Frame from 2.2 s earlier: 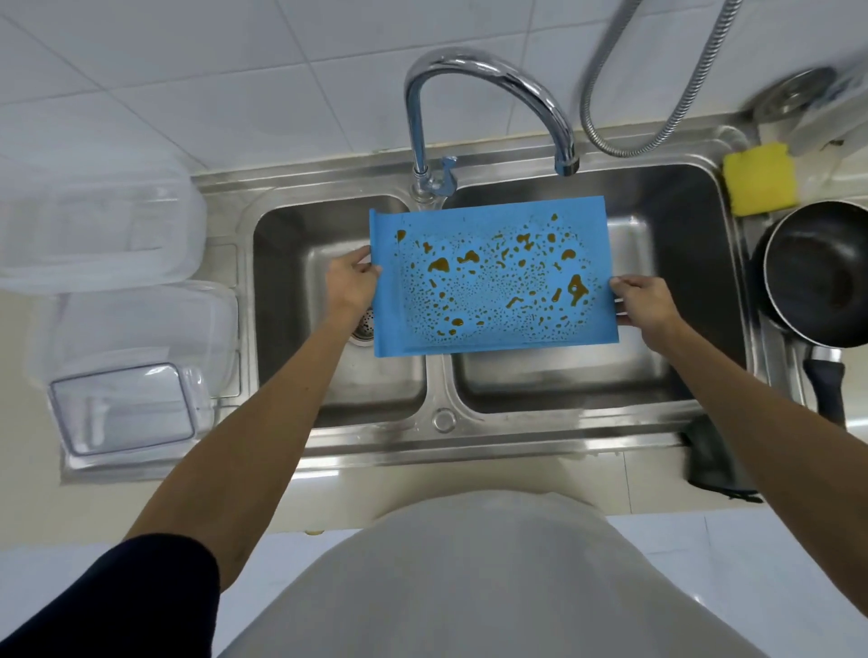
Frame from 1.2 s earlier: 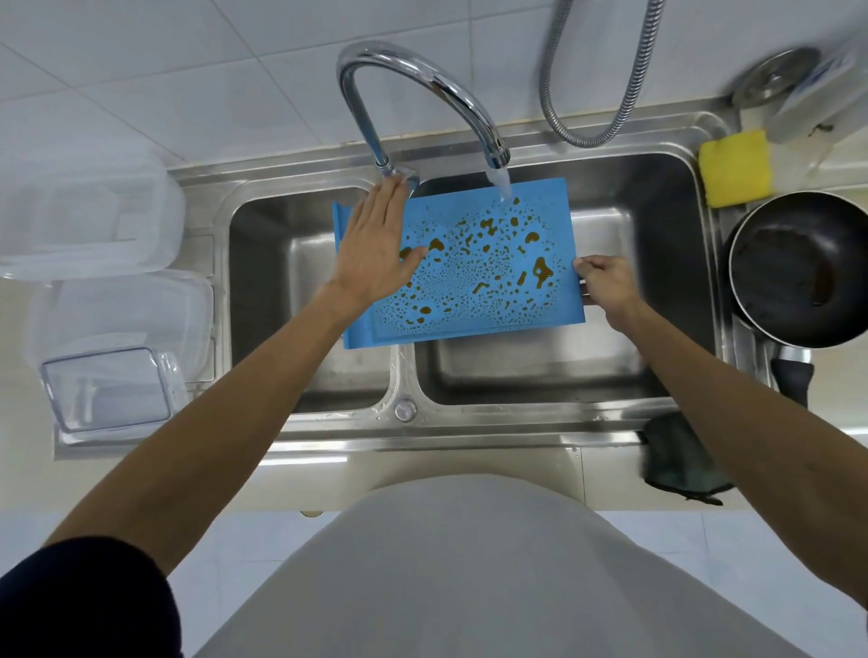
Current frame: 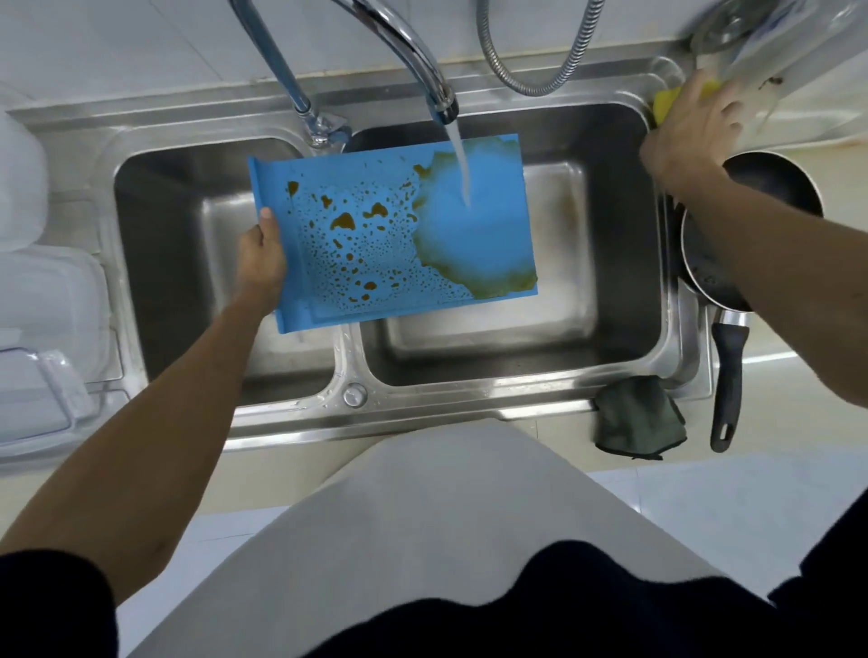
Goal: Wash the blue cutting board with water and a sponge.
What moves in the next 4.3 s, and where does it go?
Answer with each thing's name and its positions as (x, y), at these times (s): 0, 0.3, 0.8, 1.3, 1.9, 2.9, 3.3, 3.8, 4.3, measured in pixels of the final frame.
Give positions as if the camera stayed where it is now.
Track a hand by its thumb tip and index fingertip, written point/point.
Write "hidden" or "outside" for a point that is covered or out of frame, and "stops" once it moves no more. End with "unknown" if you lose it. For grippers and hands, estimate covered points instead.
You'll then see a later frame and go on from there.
yellow and green sponge: (681, 111) (504, 172) (493, 207) (436, 231) (418, 264) (435, 165) (307, 260) (413, 178) (386, 276)
left hand: (268, 213)/(291, 236) (269, 212)/(291, 238) (267, 214)/(287, 243) (267, 212)/(285, 245) (261, 211)/(285, 245) (260, 211)/(290, 231) (244, 209)/(287, 217) (254, 214)/(284, 232) (241, 214)/(276, 225)
right hand: (665, 139)/(705, 84) (507, 202)/(518, 165) (485, 229)/(501, 191) (439, 255)/(434, 215) (421, 291)/(410, 250) (432, 189)/(431, 149) (328, 288)/(299, 253) (395, 200)/(411, 163) (393, 302)/(381, 263)

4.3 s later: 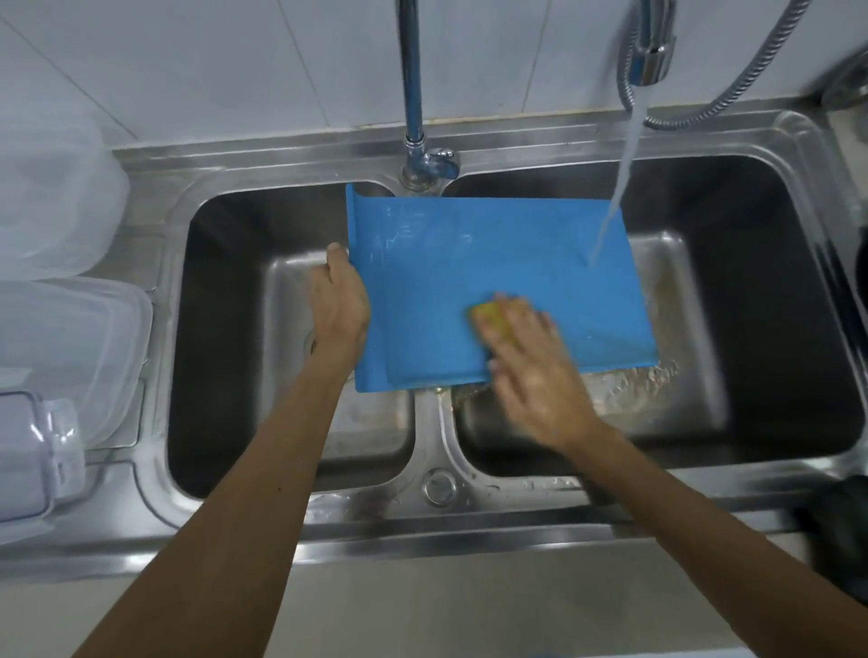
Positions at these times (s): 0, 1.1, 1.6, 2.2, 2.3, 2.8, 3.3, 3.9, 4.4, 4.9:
blue cutting board: (496, 288) (514, 291) (510, 296) (506, 299) (508, 301) (516, 302) (516, 301) (521, 299) stops
yellow and green sponge: (494, 323) (402, 240) (594, 208) (601, 235) (552, 212) (434, 341) (489, 304) (477, 247) (548, 217) (397, 275)
left hand: (331, 243)/(363, 263) (349, 259)/(386, 290) (358, 252)/(386, 295) (364, 246)/(388, 288) (366, 245)/(389, 285) (367, 247)/(390, 287) (368, 249)/(391, 296) (367, 247)/(384, 284) (365, 259)/(388, 297) (359, 256)/(387, 275)
right hand: (498, 360)/(487, 309) (385, 282)/(384, 236) (553, 222)/(578, 200) (581, 259)/(590, 225) (519, 237)/(531, 205) (410, 397)/(416, 334) (455, 346)/(479, 295) (488, 275)/(460, 246) (506, 245)/(529, 205) (410, 322)/(390, 271)

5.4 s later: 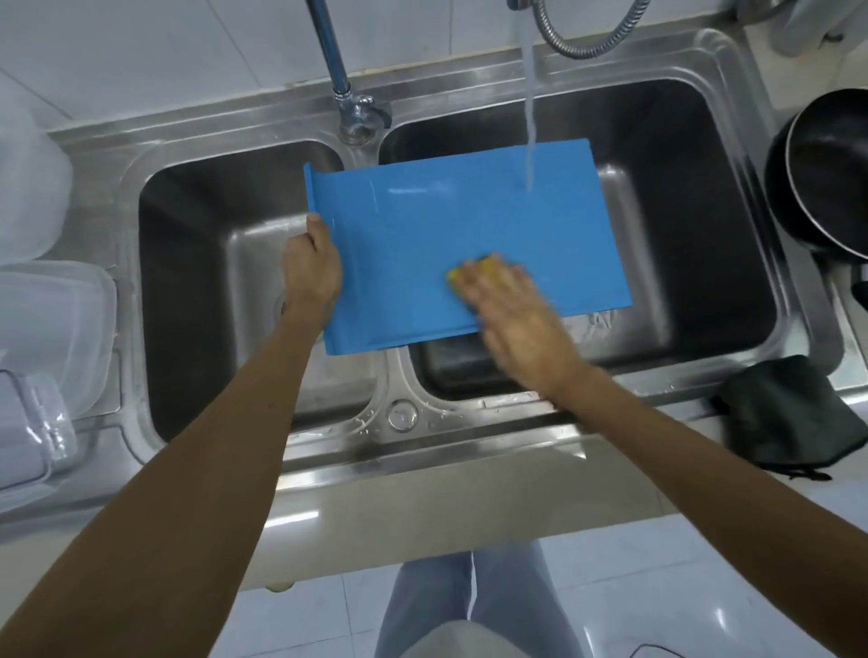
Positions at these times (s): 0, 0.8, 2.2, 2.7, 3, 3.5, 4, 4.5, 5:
blue cutting board: (464, 243) (442, 246) (436, 235) (423, 238) (421, 238) (419, 237) (420, 242) (416, 242) (405, 245)
yellow and green sponge: (476, 278) hidden (567, 182) (515, 166) (521, 167) (525, 175) (540, 192) (505, 161) (336, 171)
left hand: (311, 215)/(335, 258) (247, 218)/(271, 257) (284, 225)/(304, 250) (285, 227)/(305, 246) (286, 229)/(303, 246) (287, 236)/(301, 248) (289, 237)/(301, 250) (288, 241)/(301, 259) (271, 258)/(287, 276)
right hand: (490, 318)/(466, 275) (600, 182)/(585, 166) (566, 221)/(556, 167) (513, 182)/(509, 159) (529, 197)/(522, 146) (531, 202)/(531, 147) (547, 210)/(552, 163) (485, 176)/(503, 153) (344, 202)/(338, 162)

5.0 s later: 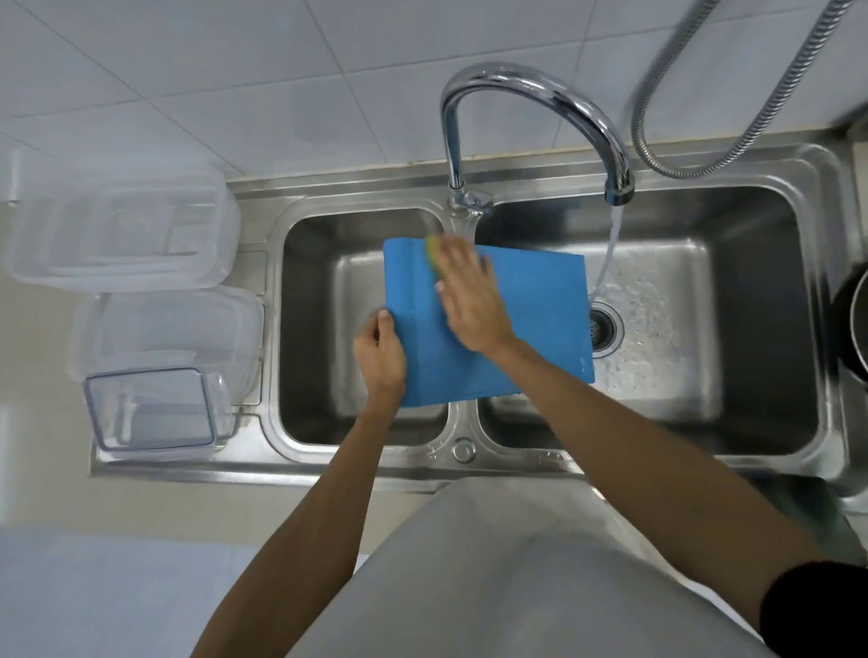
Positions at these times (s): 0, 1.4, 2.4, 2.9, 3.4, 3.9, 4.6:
blue cutting board: (488, 322) (478, 331) (488, 340) (492, 339) (517, 330) (692, 338) (688, 327)
yellow and green sponge: (442, 254) (573, 292) (862, 180) outside stops
left hand: (383, 317)/(395, 337) (367, 310)/(376, 351) (372, 320)/(384, 347) (369, 321)/(381, 349) (390, 332)/(400, 348) (520, 324)/(536, 332) (489, 334)/(490, 309)
right hand: (445, 279)/(443, 243) (558, 313)/(575, 284) (854, 186)/outside (743, 242)/(755, 237) (641, 303)/(623, 307) outside/(857, 313) outside

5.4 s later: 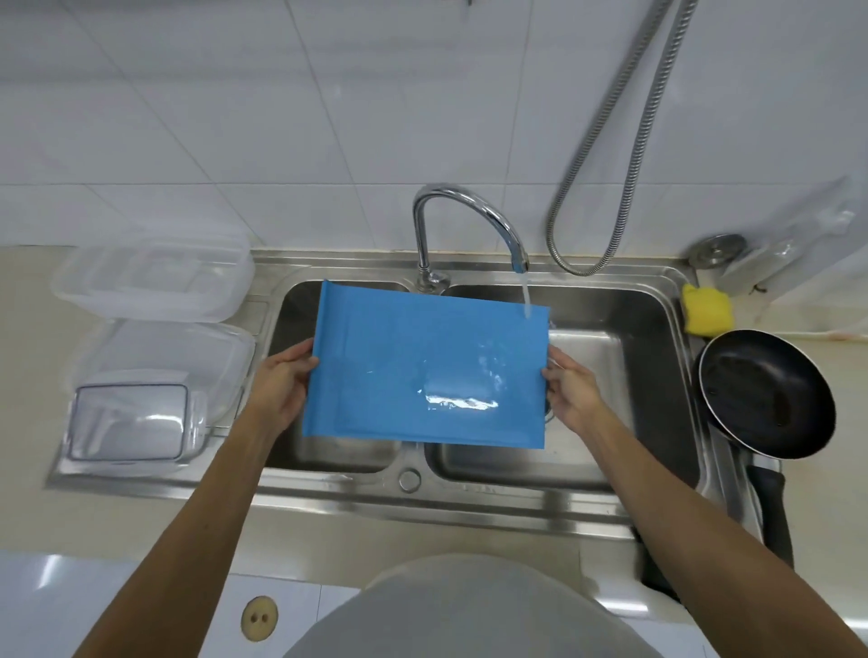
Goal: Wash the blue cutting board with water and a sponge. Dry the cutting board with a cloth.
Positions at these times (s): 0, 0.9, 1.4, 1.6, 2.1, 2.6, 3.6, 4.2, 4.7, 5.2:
blue cutting board: (429, 368) (588, 376) (630, 379) (625, 375) (609, 382) (566, 409) (433, 453) (415, 463) stops
dark green cloth: (656, 574) (656, 574) (656, 574) (656, 574) (656, 574) (656, 574) (670, 550) (476, 405) (398, 449) (405, 448)
chrome faucet handle: (441, 281) (441, 281) (441, 279) (442, 262) (441, 269) stops
left hand: (317, 366)/(325, 347) (459, 365)/(463, 358) (434, 286)/(434, 279) (445, 268)/(445, 260) (446, 353)/(443, 355) (410, 361)/(443, 382) (319, 433)/(327, 482) (310, 430)/(324, 472) (309, 431)/(307, 475) (309, 434)/(309, 478)
right hand: (544, 384)/(535, 352) (732, 345)/(713, 351) (753, 362)/(731, 362) (747, 358)/(727, 359) (762, 371)/(740, 376) (745, 394)/(722, 401) (659, 537)/(681, 513) (486, 402)/(490, 376) (385, 468)/(417, 431) (391, 416)/(414, 413)

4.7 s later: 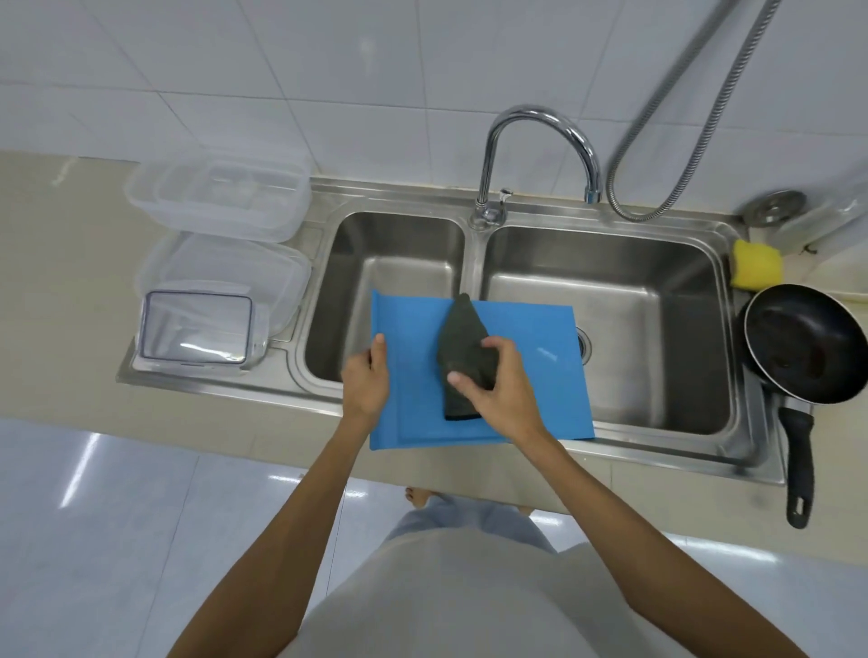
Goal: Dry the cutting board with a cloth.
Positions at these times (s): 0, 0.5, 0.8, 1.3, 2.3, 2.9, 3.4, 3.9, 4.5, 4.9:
blue cutting board: (479, 370) (477, 375) (479, 373) (475, 372) (465, 374) (464, 377) (467, 376) (467, 380) (459, 375) (451, 350)
dark green cloth: (464, 358) (466, 362) (466, 361) (573, 307) (466, 380) (467, 377) (490, 387) (462, 365) (446, 370) (445, 346)
left hand: (382, 336)/(380, 373) (381, 340)/(380, 377) (383, 336)/(384, 373) (381, 333)/(385, 369) (371, 337)/(377, 370) (370, 339)/(375, 374) (375, 336)/(375, 373) (374, 339)/(374, 375) (359, 349)/(387, 359) (364, 346)/(386, 348)
right hand: (452, 373)/(479, 345) (456, 331)/(474, 333) (470, 314)/(481, 320) (529, 304)/(543, 295) (489, 339)/(501, 349) (494, 357)/(510, 384) (534, 372)/(544, 380) (439, 410)/(453, 368) (428, 389)/(440, 353) (441, 366)/(444, 335)

